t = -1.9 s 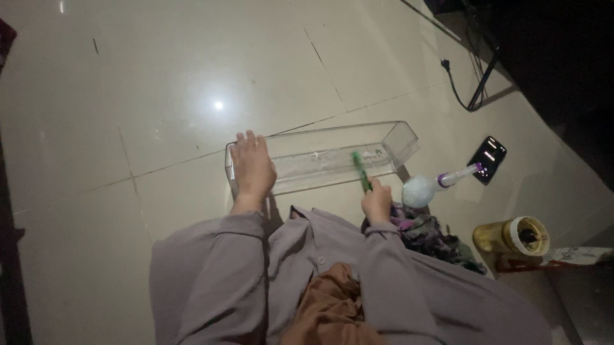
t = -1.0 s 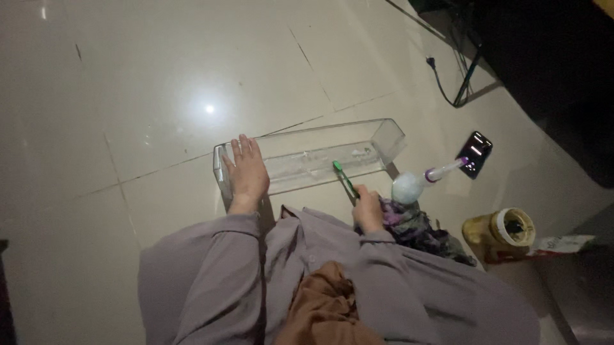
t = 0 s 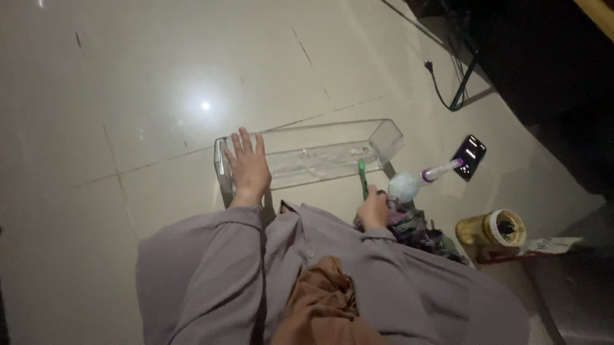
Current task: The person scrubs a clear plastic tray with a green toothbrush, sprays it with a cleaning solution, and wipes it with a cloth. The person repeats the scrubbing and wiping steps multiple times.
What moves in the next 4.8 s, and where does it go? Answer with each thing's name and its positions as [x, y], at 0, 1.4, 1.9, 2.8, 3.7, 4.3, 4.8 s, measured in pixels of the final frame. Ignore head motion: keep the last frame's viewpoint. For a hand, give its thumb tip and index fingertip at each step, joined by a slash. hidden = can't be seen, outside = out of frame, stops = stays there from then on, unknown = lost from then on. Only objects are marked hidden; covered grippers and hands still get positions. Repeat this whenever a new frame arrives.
green toothbrush: [364, 180] [380, 171] [376, 177] [368, 168] [340, 177] [371, 187] [343, 188]
left hand: [257, 164]/[256, 134] [267, 165]/[255, 135] [274, 164]/[259, 134] [265, 156]/[248, 132] [230, 167]/[217, 157] [247, 152]/[236, 135] [250, 151]/[238, 135]
right hand: [367, 205]/[370, 188] [383, 185]/[385, 181] [376, 191]/[379, 188] [374, 186]/[375, 173] [351, 197]/[350, 182] [373, 207]/[376, 194] [348, 207]/[348, 193]

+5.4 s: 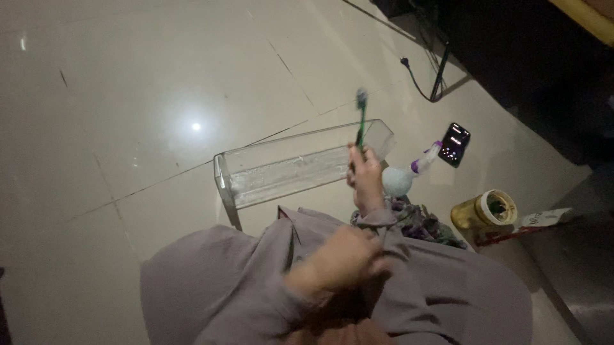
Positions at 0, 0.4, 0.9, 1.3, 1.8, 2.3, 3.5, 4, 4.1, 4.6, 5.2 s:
green toothbrush: [361, 126] [414, 120] [459, 102] [402, 113] [379, 103] [413, 94] [290, 135] [250, 183] [252, 179] [286, 154] [318, 192]
left hand: [385, 265]/[373, 253] [394, 313]/[396, 314] [373, 284]/[373, 281] [392, 271]/[388, 230] [362, 227]/[358, 221] [361, 226]/[367, 232] [372, 241]/[358, 216] [344, 253]/[335, 241] [342, 253]/[335, 240] [354, 225]/[352, 223] [241, 169]/[219, 160]
right hand: [354, 153]/[350, 149] [406, 132]/[396, 127] [426, 125]/[421, 120] [388, 139]/[393, 137] [369, 125]/[377, 121] [392, 114]/[392, 111] [310, 153]/[312, 149] [281, 191]/[276, 180] [284, 188]/[280, 178] [302, 172]/[306, 165] [336, 201]/[334, 189]

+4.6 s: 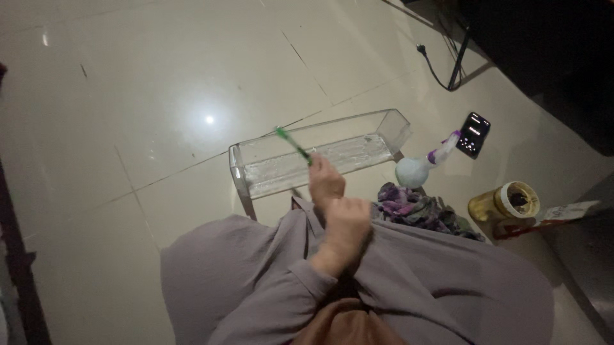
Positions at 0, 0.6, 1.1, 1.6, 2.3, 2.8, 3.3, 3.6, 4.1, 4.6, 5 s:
green toothbrush: [296, 146] [328, 184] [352, 174] [333, 163] [318, 166] [320, 175] [330, 183] [327, 186] [307, 179] [297, 177] [296, 172]
left hand: [367, 217]/[365, 215] [251, 161]/[229, 153] [253, 167]/[241, 170] [260, 172]/[239, 168] [262, 172]/[237, 163] [259, 172]/[236, 166] [261, 171]/[236, 165] [261, 172]/[236, 165] [238, 168]/[235, 165] [243, 167]/[239, 168] [242, 166]/[240, 167]
right hand: [313, 164]/[316, 157] [346, 193]/[344, 181] [356, 193]/[356, 182] [345, 178]/[345, 167] [332, 182]/[330, 172] [335, 189]/[333, 178] [337, 199]/[335, 189] [344, 200]/[343, 190] [319, 196]/[316, 186] [315, 191]/[314, 177] [311, 184]/[310, 175]

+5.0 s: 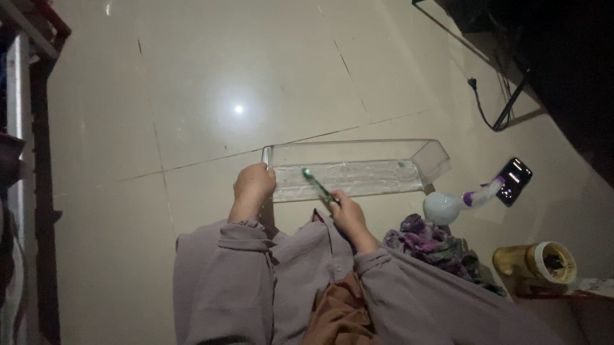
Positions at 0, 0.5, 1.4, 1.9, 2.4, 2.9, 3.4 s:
green toothbrush: [320, 187] [312, 182] [293, 189] [304, 195] [316, 199] [344, 200] [358, 181]
right hand: [334, 202]/[335, 192] [320, 199]/[320, 192] [306, 196]/[303, 188] [319, 204]/[316, 194] [333, 207]/[331, 197] [357, 214]/[354, 203] [366, 200]/[366, 196]

